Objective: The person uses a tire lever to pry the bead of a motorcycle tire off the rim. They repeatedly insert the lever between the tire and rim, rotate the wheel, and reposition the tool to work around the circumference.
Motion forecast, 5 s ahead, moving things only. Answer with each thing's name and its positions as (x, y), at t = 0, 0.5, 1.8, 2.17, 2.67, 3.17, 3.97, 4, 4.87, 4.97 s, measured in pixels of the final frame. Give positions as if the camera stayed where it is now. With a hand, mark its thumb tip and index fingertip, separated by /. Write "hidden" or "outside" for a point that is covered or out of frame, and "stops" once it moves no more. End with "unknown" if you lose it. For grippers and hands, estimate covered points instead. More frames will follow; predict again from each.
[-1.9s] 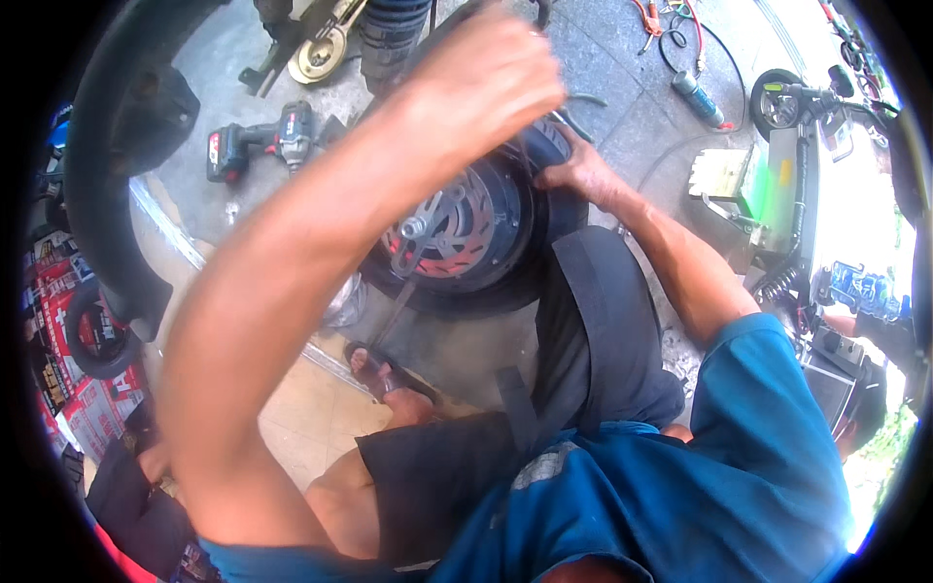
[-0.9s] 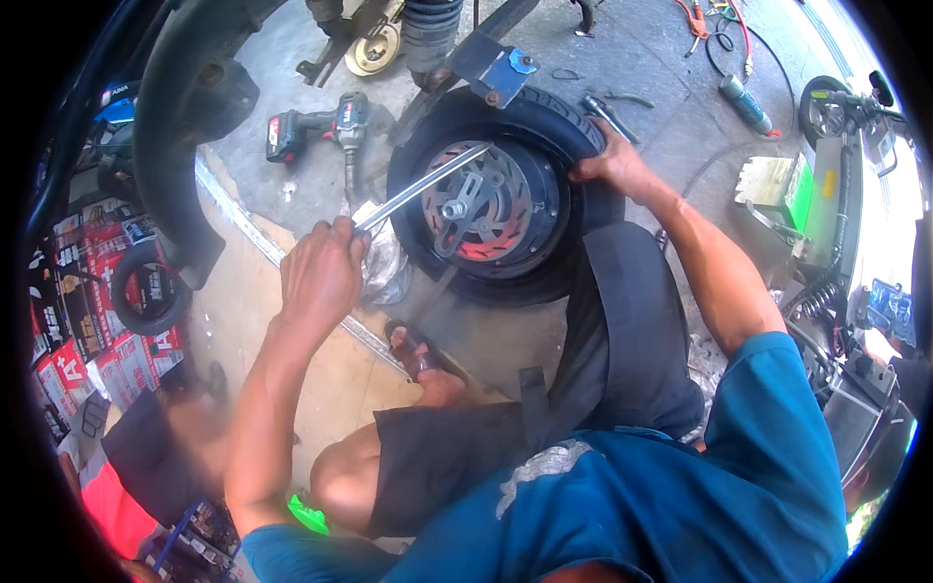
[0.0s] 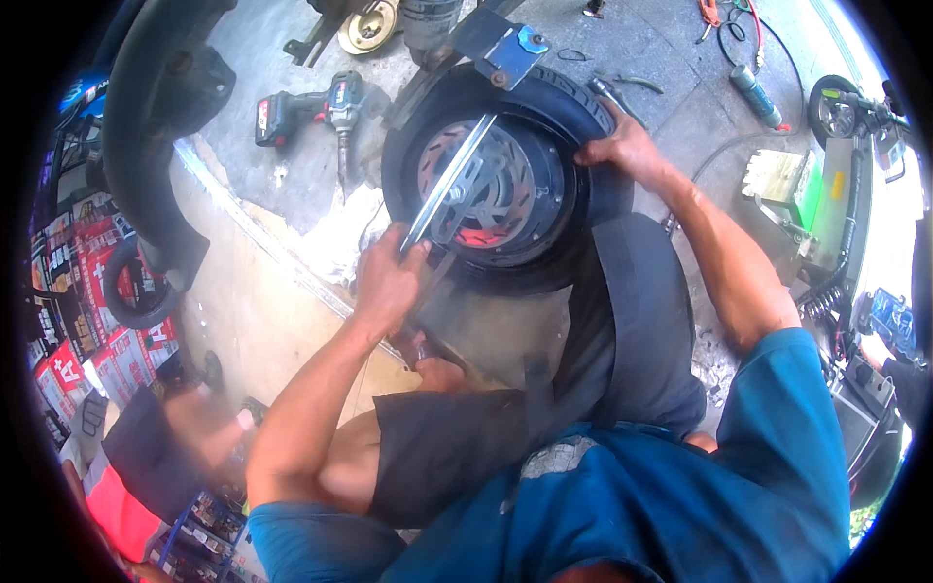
motorcycle wheel with black tire and brake disc: (503, 178) (500, 182) (502, 170) (493, 178) (499, 185) (506, 190) (536, 201) (542, 202) stops
flat dark steel tire lever: (433, 286) (433, 286) hidden (412, 273) (351, 272) (332, 161) (349, 145) (351, 142) (366, 283) (372, 288)
left hand: (419, 244)/(413, 235) (418, 238)/(414, 218) (347, 231)/(382, 221) (410, 285)/(404, 274) (375, 250)/(379, 230) (374, 204)/(377, 202) (381, 206)/(382, 200) (381, 206)/(381, 199) (412, 259)/(401, 259) (415, 265)/(402, 264)
right hand: (583, 154)/(591, 107) (579, 158)/(592, 113) (579, 159)/(593, 103) (579, 160)/(598, 105) (577, 158)/(604, 93) (572, 155)/(571, 131) (591, 194)/(600, 124) (591, 203)/(601, 127) (605, 186)/(587, 136) (598, 166)/(587, 131)

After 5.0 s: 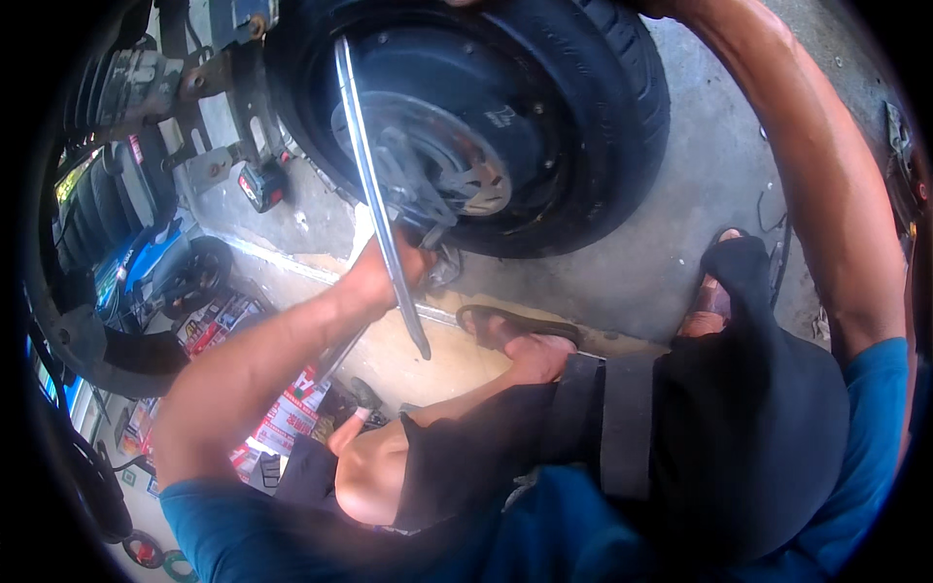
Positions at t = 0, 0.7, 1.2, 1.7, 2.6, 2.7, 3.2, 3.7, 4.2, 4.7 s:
long chrome tire lever: (373, 201) (373, 201) (373, 201) (373, 201) (296, 67) (269, 79) (382, 197) (507, 195) (504, 172) (615, 188)
motorcycle wheel with black tire and brake disc: (466, 120) (439, 136) (430, 112) (428, 108) (434, 97) (428, 99) (439, 94) (440, 89) (433, 86) (431, 95)
flat dark steel tire lever: (364, 326) (429, 299) (456, 253) (462, 231) (456, 258) stops
left hand: (427, 257)/(422, 259) (444, 273)/(435, 265) (463, 245)/(442, 238) (471, 234)/(446, 228) (242, 120)/(226, 90) (226, 114)/(216, 102) (366, 303)/(350, 282) (489, 269)/(477, 250) (493, 257)/(476, 224) (405, 436)/(413, 316)
right hand: outside outside outside outside outside outside outside (592, 10)/outside (591, 41)/outside (578, 31)/outside

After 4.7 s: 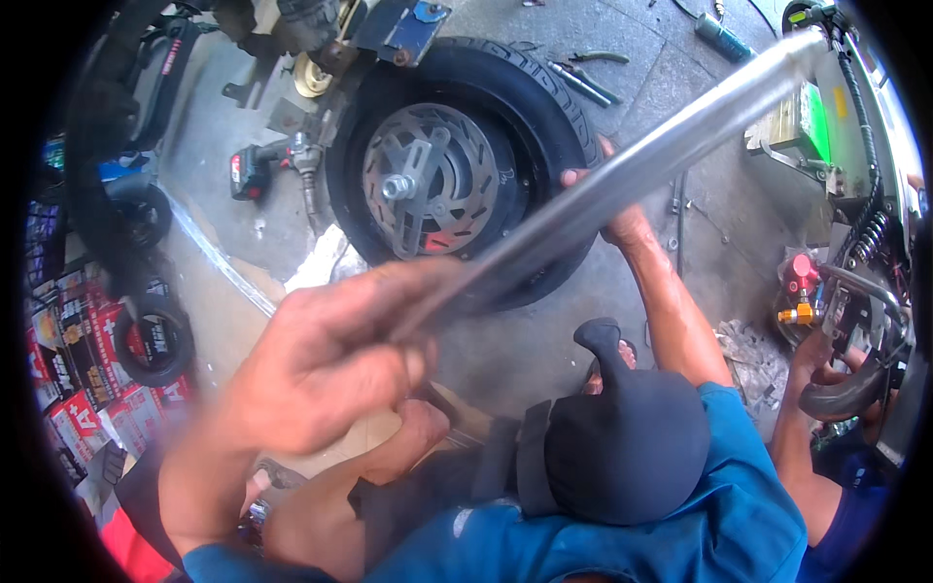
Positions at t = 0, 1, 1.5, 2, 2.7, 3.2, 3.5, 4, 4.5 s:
long chrome tire lever: (598, 197) (482, 233) (433, 173) (331, 272) (449, 247) (448, 234) (469, 206) (589, 116) (389, 184)
motorcycle wheel with black tire and brake disc: (464, 172) (467, 177) (491, 174) (432, 179) (468, 175) (464, 178) (472, 169) (471, 179) (461, 173)
left hand: (429, 332)/(447, 270) (443, 285)/(438, 266) (345, 404)/(360, 346) (296, 365)/(304, 340) (363, 319)/(375, 289) (362, 304)/(363, 278) (428, 236)/(447, 201) outside (283, 237)/(290, 214)
right hand: (572, 169)/(575, 130) (567, 180)/(578, 129) (539, 169)/(553, 123) (538, 175)/(561, 126) (579, 173)/(583, 131) (577, 170)/(575, 129) (578, 166)/(574, 128) (554, 180)/(577, 132) (567, 180)/(575, 134)

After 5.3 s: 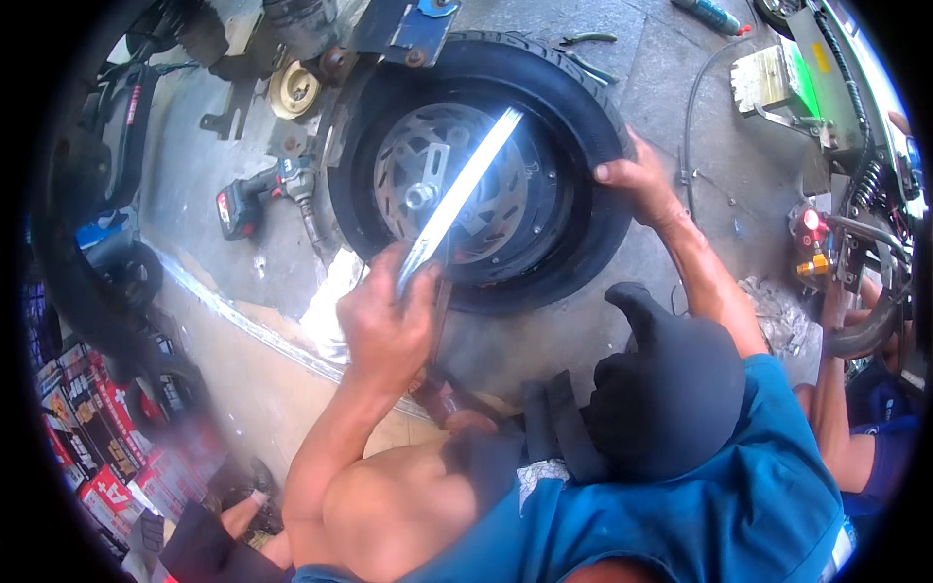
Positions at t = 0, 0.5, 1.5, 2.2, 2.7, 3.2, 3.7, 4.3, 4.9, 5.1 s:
long chrome tire lever: (455, 197) (549, 136) (625, 6) (520, 27) (458, 50) (533, 25) (382, 199) (379, 159) (438, 178) (433, 174)
motorcycle wheel with black tire and brake disc: (478, 175) (495, 172) (491, 171) (511, 211) (487, 180) (481, 172) (483, 173) (481, 176) (482, 170) (475, 174)
left hand: (423, 263)/(412, 241) (477, 241)/(505, 216) outside (597, 0)/outside (400, 46)/(358, 43) outside (331, 278)/(313, 280) (344, 224)/(324, 230) (441, 246)/(428, 259) (436, 226)/(419, 240)
right hand: (608, 162)/(592, 117) (601, 164)/(592, 114) (592, 163)/(593, 109) (562, 112)/(555, 81) (557, 110)/(565, 75) (557, 110)/(558, 75) stops

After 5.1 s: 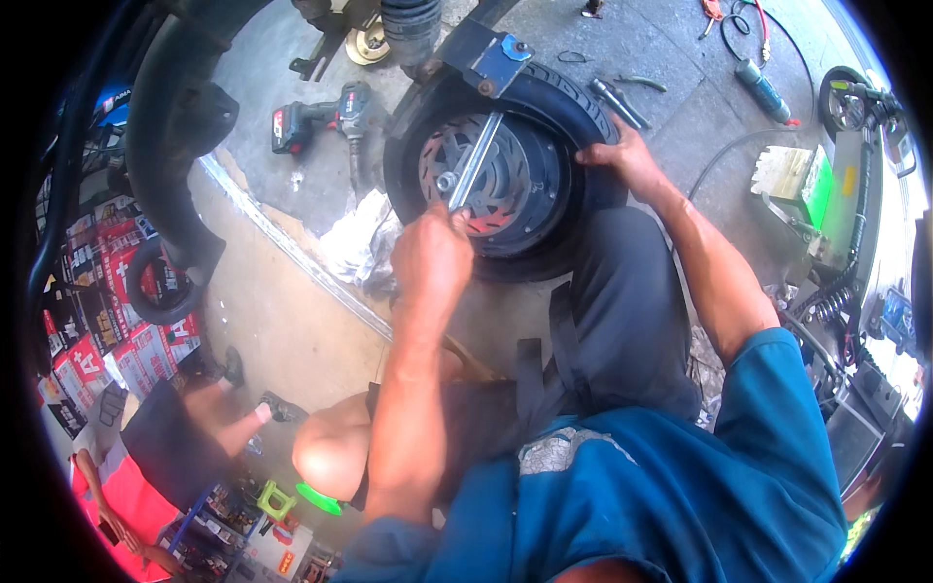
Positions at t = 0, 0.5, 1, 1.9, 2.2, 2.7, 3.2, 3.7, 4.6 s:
long chrome tire lever: (471, 168) (470, 173) (468, 199) (471, 194) (476, 188) (487, 151) (494, 135) (474, 168) (501, 148)
left hand: (461, 208)/(446, 212) (419, 228)/(430, 219) (432, 268)/(434, 242) (447, 254)/(457, 240) (423, 243)/(425, 229) (415, 189)/(427, 166) (420, 164)/(434, 148) (394, 233)/(408, 209) (402, 168)/(422, 145)
right hand: (583, 151)/(598, 112) (592, 152)/(602, 115) (586, 160)/(592, 117) (593, 155)/(597, 119) (591, 155)/(596, 118) (589, 159)/(597, 120) (585, 161)/(601, 119) (564, 125)/(568, 77) (569, 113)/(580, 76)

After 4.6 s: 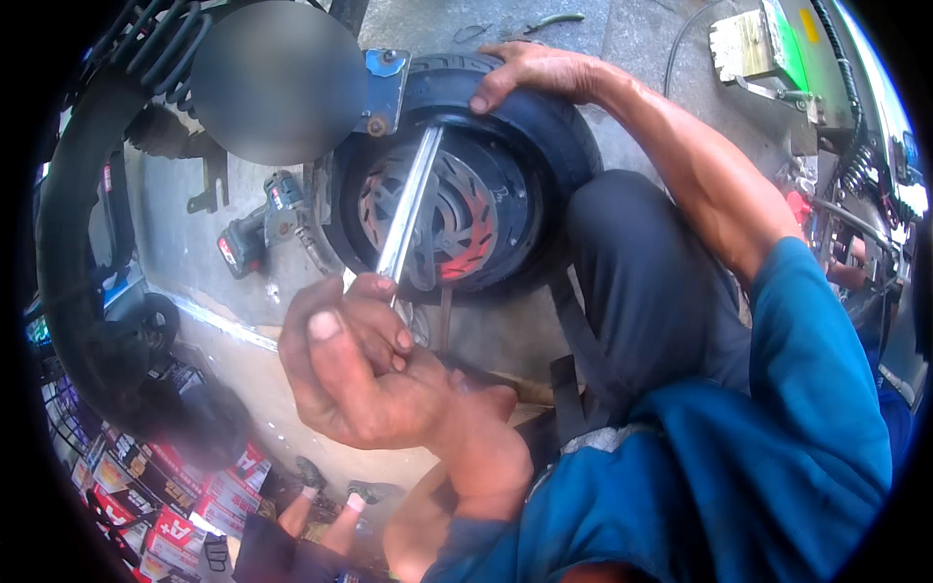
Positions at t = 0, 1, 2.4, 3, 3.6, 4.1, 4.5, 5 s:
long chrome tire lever: (407, 211) (411, 174) (399, 135) (400, 104) (343, 154) (404, 238) (407, 210) (410, 232)
left hand: (305, 314)/(316, 264) (285, 162)/(310, 123) (319, 1)/outside outside (86, 219)/(118, 112) (366, 293)/(362, 278) (390, 273)/(369, 262) (407, 325)/(399, 321)
right hand: (485, 101)/(480, 52) (484, 101)/(477, 70) (486, 99)/(482, 78) (494, 91)/(490, 69) (488, 99)/(475, 64) (488, 100)/(478, 65) (489, 95)/(473, 77) (492, 91)/(479, 65)

